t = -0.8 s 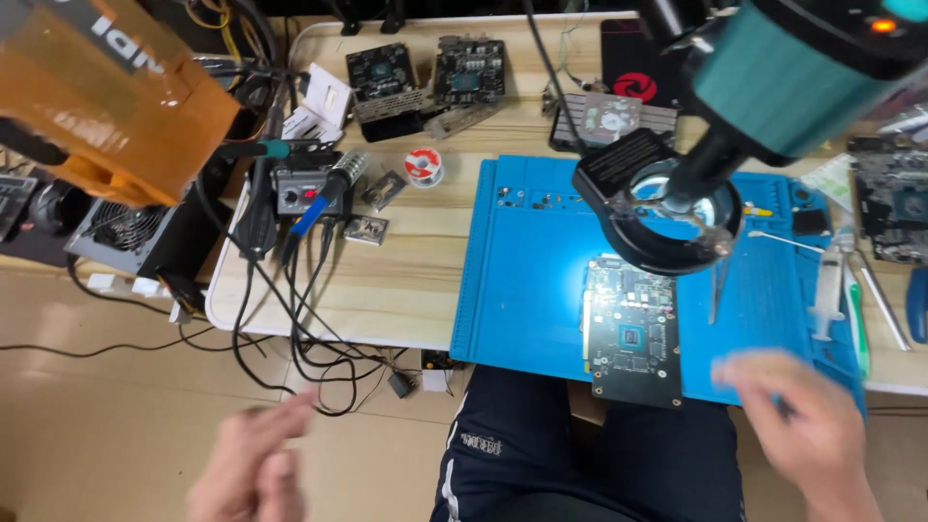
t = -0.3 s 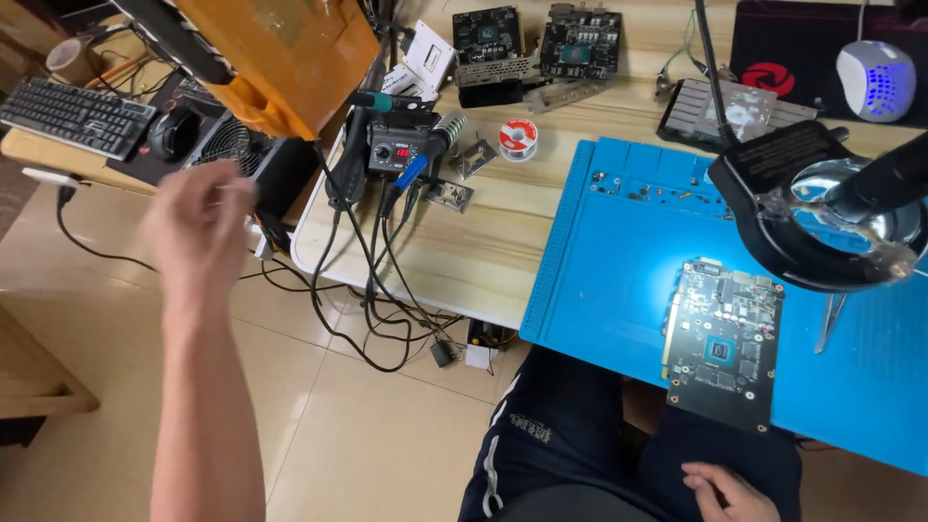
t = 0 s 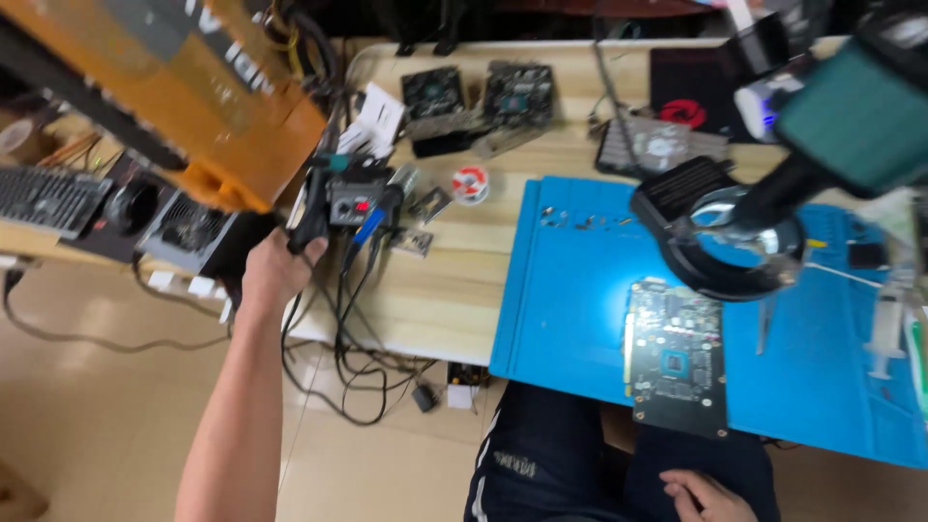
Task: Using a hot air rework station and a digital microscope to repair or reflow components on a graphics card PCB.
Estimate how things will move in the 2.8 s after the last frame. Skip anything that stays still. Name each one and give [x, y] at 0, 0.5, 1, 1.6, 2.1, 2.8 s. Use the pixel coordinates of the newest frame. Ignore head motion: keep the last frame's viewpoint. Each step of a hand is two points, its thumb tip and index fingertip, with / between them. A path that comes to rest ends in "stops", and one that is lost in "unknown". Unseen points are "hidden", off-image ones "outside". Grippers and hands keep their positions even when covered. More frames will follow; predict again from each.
black hot air gun with metal nozzle: [309, 215] [279, 199] [269, 449] outside outside [879, 356]
left hand: [320, 237]/[296, 246] [284, 221]/[283, 239] [415, 467]/[401, 461] outside outside [583, 299]/[585, 292]
right hand: [677, 487]/[661, 474] [673, 486]/[658, 476] outside outside outside [797, 358]/[794, 339]

